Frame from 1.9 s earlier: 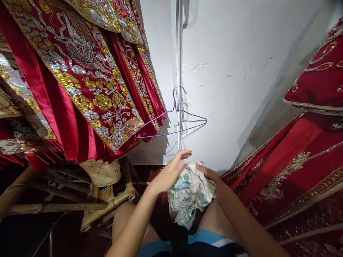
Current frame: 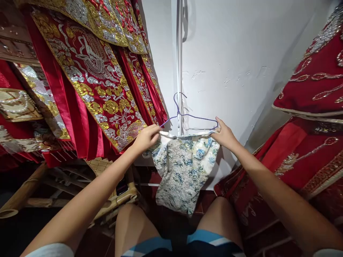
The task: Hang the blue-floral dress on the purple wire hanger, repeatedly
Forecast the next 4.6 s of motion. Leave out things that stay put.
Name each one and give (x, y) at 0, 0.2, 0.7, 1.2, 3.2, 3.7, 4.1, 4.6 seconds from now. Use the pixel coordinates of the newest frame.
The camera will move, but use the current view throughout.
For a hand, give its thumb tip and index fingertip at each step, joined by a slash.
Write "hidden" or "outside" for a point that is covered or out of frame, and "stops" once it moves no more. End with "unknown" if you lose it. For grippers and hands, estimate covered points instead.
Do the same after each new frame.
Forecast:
blue-floral white dress: (184, 168) (188, 171) (191, 161) (185, 169) (188, 169) (179, 170) (177, 163) (173, 160)
purple wire hanger: (182, 122) (183, 123) (180, 116) (178, 116) (198, 118) (176, 125) stops
left hand: (157, 135)/(163, 134) (156, 136)/(163, 135) (159, 127)/(158, 125) (161, 124)/(157, 127) (152, 136)/(161, 140) (162, 165)/(160, 163) (166, 178)/(165, 174) (176, 183)/(176, 178)
right hand: (211, 135)/(216, 117) (211, 131)/(210, 122) (212, 121)/(210, 126) (218, 130)/(209, 131) (250, 127)/(249, 129) (224, 133)/(222, 134) (183, 176)/(185, 176) (180, 175)/(181, 187)

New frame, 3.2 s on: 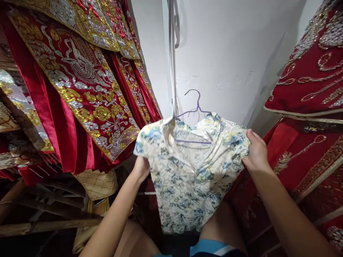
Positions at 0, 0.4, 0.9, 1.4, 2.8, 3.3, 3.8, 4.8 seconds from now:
blue-floral white dress: (188, 175) (178, 176) (175, 169) (171, 166) (175, 162) (190, 192) (181, 209) (171, 171)
purple wire hanger: (195, 121) (173, 130) stops
left hand: (148, 142)/(157, 146) (160, 173)/(158, 170) (164, 186)/(163, 181) (176, 191)/(175, 186) unknown
right hand: (245, 129)/(243, 130) (220, 136)/(218, 136) (182, 182)/(184, 182) (179, 183)/(181, 195) (183, 162)/(184, 170) (204, 182)/(210, 194) (185, 170)/(177, 183) (190, 141)/(197, 145)

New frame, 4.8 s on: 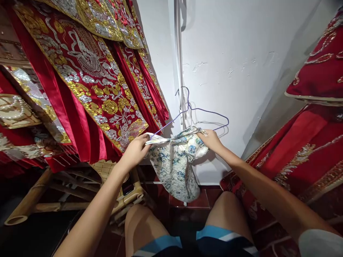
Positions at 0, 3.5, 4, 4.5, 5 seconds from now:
blue-floral white dress: (178, 163) (181, 167) (181, 163) (183, 156) (183, 156)
right hand: (198, 133)/(205, 138) (193, 177)/(196, 188) (193, 177)/(194, 190) (186, 133)/(186, 140) (181, 127)/(181, 135)

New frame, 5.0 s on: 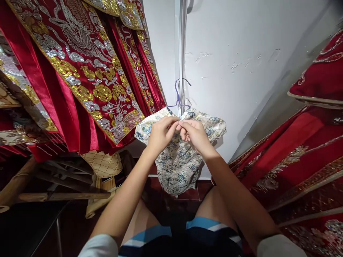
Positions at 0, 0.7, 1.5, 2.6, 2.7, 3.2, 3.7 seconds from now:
blue-floral white dress: (180, 151) (184, 149) (194, 200) (173, 173) (172, 176) (178, 176) (180, 173)
purple wire hanger: (179, 106) (179, 106) (179, 106) (179, 106) (179, 106) (179, 106) (188, 116)
left hand: (177, 125)/(180, 123) (151, 150)/(153, 150) (196, 176)/(199, 176) (146, 179)/(143, 175) (146, 174)/(144, 173) (134, 138)/(134, 141) (152, 123)/(154, 116)
right hand: (179, 122)/(179, 130) (186, 169)/(186, 178) (196, 171)/(180, 176) (197, 133)/(195, 135) (199, 133)/(196, 135) (198, 142)/(195, 141) (213, 137)/(209, 127)

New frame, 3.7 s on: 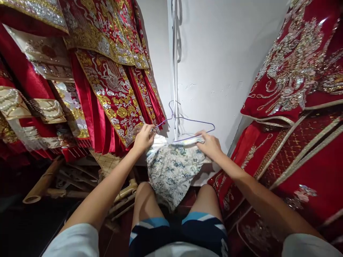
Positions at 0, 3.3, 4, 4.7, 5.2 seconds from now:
blue-floral white dress: (174, 168) (175, 150) (172, 157) (172, 157) (176, 157)
purple wire hanger: (180, 127) (177, 131) (171, 149) stops
left hand: (155, 131)/(156, 127) (152, 138)/(164, 137) (166, 169)/(167, 166) (179, 175)/(176, 178) (183, 185)/(181, 188)
right hand: (198, 142)/(196, 134) (191, 132)/(193, 115) (174, 172)/(175, 168) (176, 167)/(177, 168) (178, 127)/(176, 127)

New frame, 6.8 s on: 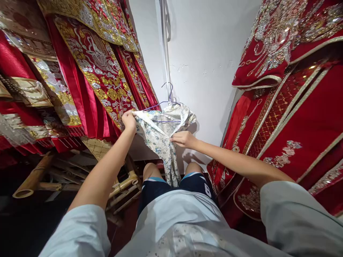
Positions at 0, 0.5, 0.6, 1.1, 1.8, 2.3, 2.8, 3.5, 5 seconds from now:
blue-floral white dress: (167, 137) (183, 145) (183, 149) (172, 157) (177, 150) (173, 147) (175, 144) (169, 146) (173, 142)
purple wire hanger: (167, 109) (167, 109) (167, 109) (167, 109) (167, 109) (167, 109) (167, 109) (177, 108) (174, 97)
right hand: (172, 141)/(171, 143) (175, 144)/(178, 147) (177, 146)/(179, 149) (172, 126)/(166, 137) (185, 125)/(186, 124) (182, 120)/(183, 121) (188, 119)/(193, 122) (179, 126)/(185, 129) (206, 107)/(201, 109)

